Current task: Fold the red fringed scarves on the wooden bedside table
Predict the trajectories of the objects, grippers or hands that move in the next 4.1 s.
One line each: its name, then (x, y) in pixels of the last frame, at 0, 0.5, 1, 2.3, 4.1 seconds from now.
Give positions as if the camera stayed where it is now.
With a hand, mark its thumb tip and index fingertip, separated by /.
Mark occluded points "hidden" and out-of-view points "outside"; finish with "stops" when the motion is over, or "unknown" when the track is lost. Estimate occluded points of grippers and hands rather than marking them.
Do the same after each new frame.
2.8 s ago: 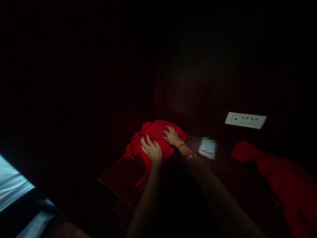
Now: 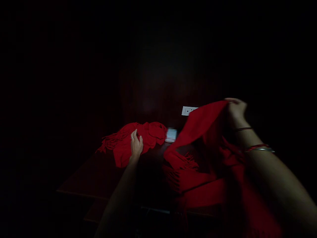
bunched red fringed scarf: (134, 140) (134, 139) (129, 133) (133, 131) (133, 131)
long red fringed scarf: (211, 142) (210, 172) (210, 172) (206, 181) (165, 162)
left hand: (141, 136)/(137, 129) (147, 142)/(139, 134) (136, 135)/(128, 129) (187, 173)/(182, 157) (145, 142)/(142, 138)
right hand: (224, 101)/(215, 107) (169, 139)/(169, 129) (138, 135)/(143, 128) (204, 166)/(203, 161) (189, 145)/(188, 141)

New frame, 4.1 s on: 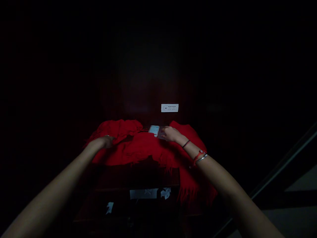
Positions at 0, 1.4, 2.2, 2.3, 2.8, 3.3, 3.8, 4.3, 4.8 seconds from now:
long red fringed scarf: (144, 151) (144, 149) (140, 145) (135, 150) (138, 147) (146, 145) (145, 142) (152, 144) (158, 155)
left hand: (126, 138)/(124, 135) (179, 148)/(178, 144) (126, 144)/(127, 140) (135, 147)/(136, 146) (136, 140)/(142, 138) (138, 139)/(142, 137) (132, 135)/(136, 132) (145, 164)/(149, 163) (155, 149)/(154, 141)
right hand: (163, 135)/(163, 132) (183, 145)/(184, 139) (189, 126)/(191, 124) (170, 138)/(167, 133) (156, 147)/(155, 148) (165, 133)/(163, 135) (179, 130)/(178, 131) (200, 103)/(198, 104) (177, 137)/(177, 134)

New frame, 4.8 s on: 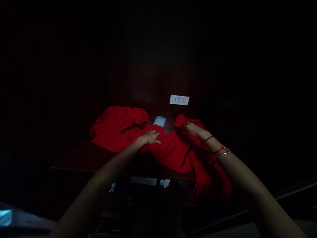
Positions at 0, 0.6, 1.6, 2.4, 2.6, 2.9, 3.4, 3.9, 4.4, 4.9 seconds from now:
long red fringed scarf: (162, 147) (154, 145) (157, 125) (127, 144) (126, 143) (133, 146) (132, 146) (131, 147) (132, 147) (140, 133)
left hand: (160, 141)/(159, 132) (153, 135)/(153, 132) (130, 76)/(125, 78) (116, 112)/(115, 102) unknown
right hand: (184, 131)/(185, 129) (172, 140)/(171, 139) (191, 126)/(193, 127) (161, 137)/(161, 131) (164, 138)/(162, 136) (170, 143)/(172, 140) (158, 144)/(158, 141) (157, 143)/(162, 142) (156, 141)/(157, 139) (171, 118)/(168, 118)

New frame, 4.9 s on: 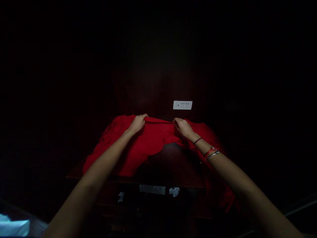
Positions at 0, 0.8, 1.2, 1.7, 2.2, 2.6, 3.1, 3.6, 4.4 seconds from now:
long red fringed scarf: (146, 141) (139, 137) (144, 127) (145, 145) (156, 139) (168, 129) (161, 133) (158, 142) (172, 137)
left hand: (144, 121)/(150, 119) (147, 98)/(147, 100) (126, 96)/(128, 98) (150, 112)/(150, 114) (130, 121)/(134, 119) (106, 108)/(107, 107) (117, 108)/(115, 110) (125, 117)/(125, 120) (136, 129)/(136, 129)
right hand: (175, 124)/(173, 124) (168, 123)/(165, 121) (205, 110)/(201, 108) (166, 139)/(164, 127) (197, 109)/(189, 108) (234, 77)/(237, 80) (208, 110)/(209, 111) (201, 125)/(203, 123) (215, 110)/(212, 109)

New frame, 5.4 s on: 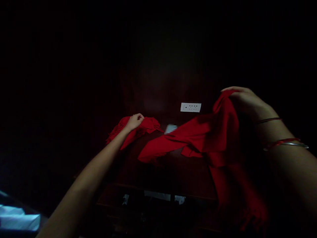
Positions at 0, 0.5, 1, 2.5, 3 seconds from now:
long red fringed scarf: (206, 134) (201, 147) (179, 157) (199, 133) (172, 130)
left hand: (144, 119)/(145, 120) (152, 129)/(154, 127) (151, 143)/(151, 139) (155, 135)/(152, 134) (105, 91)/(105, 89)

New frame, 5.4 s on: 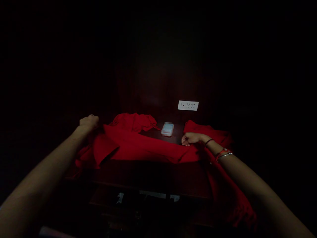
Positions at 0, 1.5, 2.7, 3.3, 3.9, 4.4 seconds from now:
long red fringed scarf: (146, 149) (156, 122) (159, 156) (162, 132) (148, 111) (150, 153)
right hand: (181, 145)/(183, 146) (210, 120)/(212, 121) (189, 148)/(188, 149) (197, 134)/(195, 134) (198, 113)/(195, 110) (192, 163)/(189, 162)

